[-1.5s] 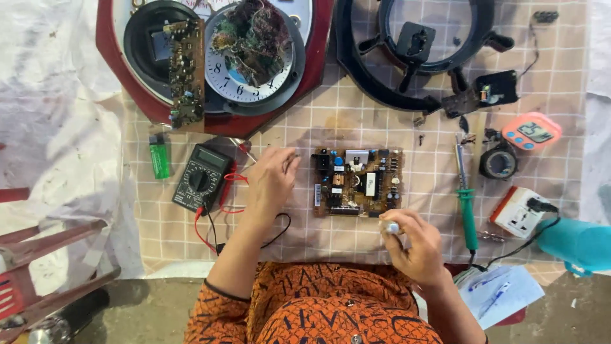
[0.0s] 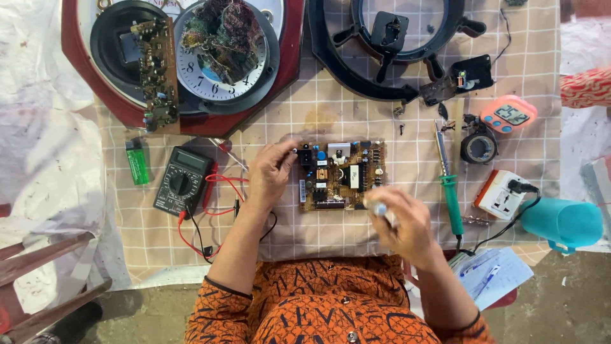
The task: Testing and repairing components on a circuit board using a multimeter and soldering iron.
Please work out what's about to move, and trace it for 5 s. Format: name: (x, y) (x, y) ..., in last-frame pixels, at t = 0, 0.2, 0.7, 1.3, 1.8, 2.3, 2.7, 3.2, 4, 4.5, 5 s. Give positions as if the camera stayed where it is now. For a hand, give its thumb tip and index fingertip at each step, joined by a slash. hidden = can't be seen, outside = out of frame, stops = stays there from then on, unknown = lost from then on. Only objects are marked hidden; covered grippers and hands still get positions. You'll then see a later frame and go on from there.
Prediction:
clear and yellow tester screwdriver: (376, 207) (343, 169) (298, 151) (299, 153) (296, 154) (293, 154) (290, 155) (291, 150) (291, 151) (289, 156) (286, 147)
left hand: (296, 155)/(298, 145) (297, 157)/(294, 145) (295, 157)/(293, 152) (293, 157)/(291, 152) (296, 155)/(296, 153) (298, 166)/(294, 152) (300, 160)/(300, 146) (294, 155)/(296, 138) (294, 156)/(294, 145) (296, 158)/(296, 147) (291, 153)/(288, 133)
right hand: (371, 209)/(366, 199) (341, 173)/(333, 163) (298, 157)/(292, 145) (298, 157)/(295, 148) (290, 157)/(283, 129) (281, 158)/(290, 146) (285, 159)/(276, 143) (281, 162)/(276, 142) (283, 159)/(281, 138) (287, 165)/(275, 150) (337, 175)/(329, 146)

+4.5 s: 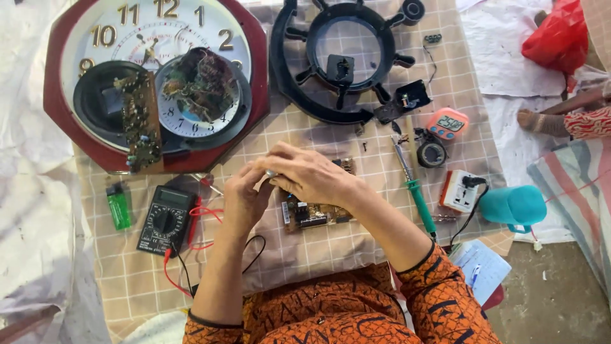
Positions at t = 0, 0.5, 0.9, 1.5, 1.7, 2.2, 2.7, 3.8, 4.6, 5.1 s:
clear and yellow tester screwdriver: (271, 174) (267, 167) (265, 167) (275, 171) (265, 169) (271, 174) (273, 168) hidden (305, 196) (292, 187)
left hand: (277, 178)/(276, 166) (272, 172)/(268, 154) (276, 167)/(270, 153) (289, 169)/(282, 158) (272, 170)/(256, 148) (285, 172)/(275, 157) (284, 172)/(266, 154) (267, 196)/(264, 179) (297, 270)/(292, 234) unknown
right hand: (270, 180)/(258, 169) (316, 186)/(305, 161) (322, 226)/(320, 200) (325, 224)/(319, 197) (325, 223)/(320, 199) (324, 223)/(322, 200) (324, 222)/(322, 201) (318, 215)/(313, 191) (301, 200)/(286, 187) (289, 187)/(280, 177)

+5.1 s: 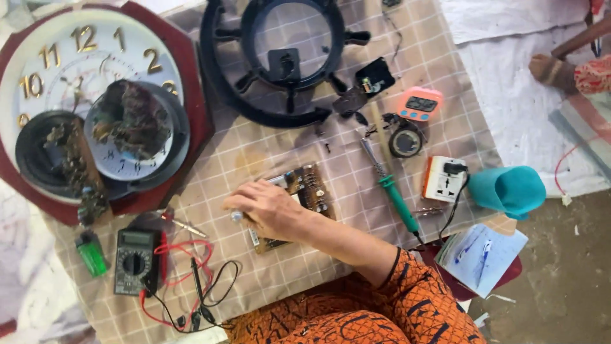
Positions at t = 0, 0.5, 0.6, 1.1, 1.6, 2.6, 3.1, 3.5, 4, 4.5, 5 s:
clear and yellow tester screwdriver: (238, 215) (235, 225) (231, 226) (223, 214) (221, 209) hidden hidden hidden hidden (227, 206) (227, 206)
black digital multimeter: (136, 262) (136, 262) (136, 262) (136, 262) (136, 262) (136, 262) (136, 262) (136, 262) (136, 262) (139, 265) (124, 277)
right hand: (234, 217)/(224, 206) (233, 221)/(223, 215) (232, 225)/(221, 213) (323, 211)/(316, 189) (307, 222)/(297, 200) (306, 220)/(295, 201) (307, 220)/(295, 203) (314, 221)/(303, 202) (317, 220)/(308, 204) (312, 218)/(304, 207) (303, 226)/(294, 214)

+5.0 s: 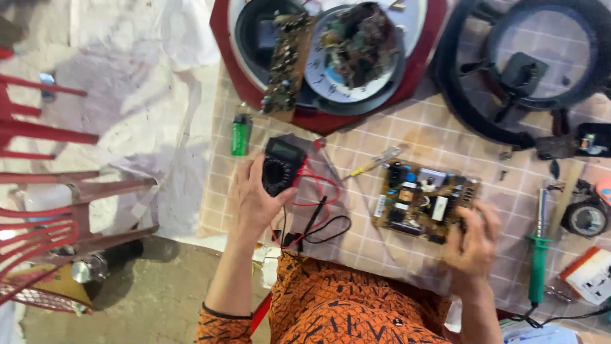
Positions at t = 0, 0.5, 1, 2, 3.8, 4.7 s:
red multimeter probe with lead: (300, 175) (300, 175) (300, 175) (300, 175) (376, 208) (377, 184)
black multimeter probe with lead: (315, 216) (315, 216) (315, 216) (348, 227) (551, 283) (519, 234)
left hand: (292, 190)/(261, 156) (275, 174)/(269, 166) (271, 170)/(272, 163) (362, 238)/(353, 225) (375, 238)/(380, 223) (380, 187)/(380, 186)
right hand: (454, 224)/(458, 209) (309, 171)/(298, 158) (308, 168)/(287, 149) (348, 244)/(341, 220) (543, 275)/(546, 277) (530, 228)/(520, 231)

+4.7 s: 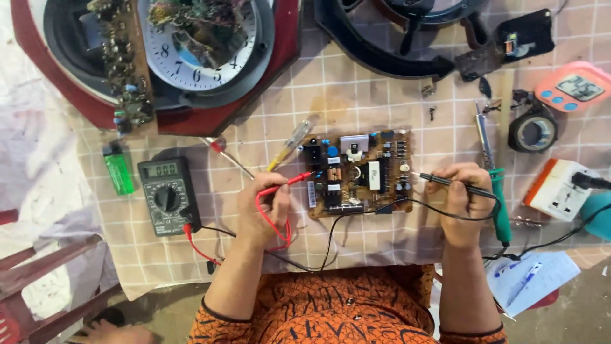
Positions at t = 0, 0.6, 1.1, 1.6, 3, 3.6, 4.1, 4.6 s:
red multimeter probe with lead: (286, 183) (287, 186) (287, 186) (293, 185) (292, 186) (291, 185) (294, 186) (290, 199)
black multimeter probe with lead: (455, 185) (468, 191) (454, 186) (450, 186) (454, 190) (452, 189) (453, 204) (462, 200)
left hand: (287, 185)/(288, 184) (287, 194)/(286, 189) (288, 187)/(288, 187) (296, 188)/(293, 187) (291, 186)/(290, 188) (290, 184)/(288, 187) (294, 188)/(292, 189) (288, 200)/(286, 201)
right hand: (461, 178)/(454, 182) (467, 186)/(464, 191) (453, 180)/(452, 186) (450, 180)/(449, 184) (450, 183)/(455, 180) (446, 181)/(454, 178) (439, 196)/(435, 205) (441, 194)/(441, 193)

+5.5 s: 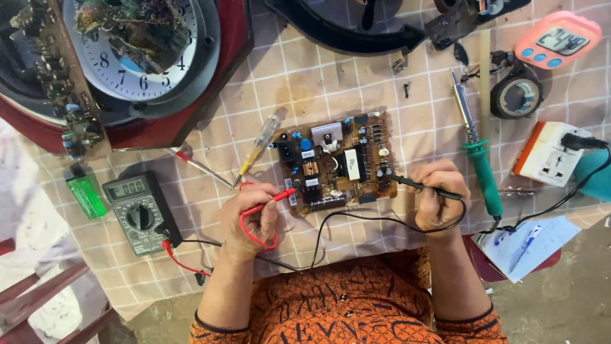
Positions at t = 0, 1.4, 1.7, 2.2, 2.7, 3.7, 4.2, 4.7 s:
right hand: (426, 179)/(421, 185) (429, 177)/(425, 186) (431, 177)/(426, 187) (429, 180)/(426, 186) (428, 178)/(423, 185) (429, 177)/(426, 182) (440, 176)/(436, 180) (435, 176)/(431, 185)

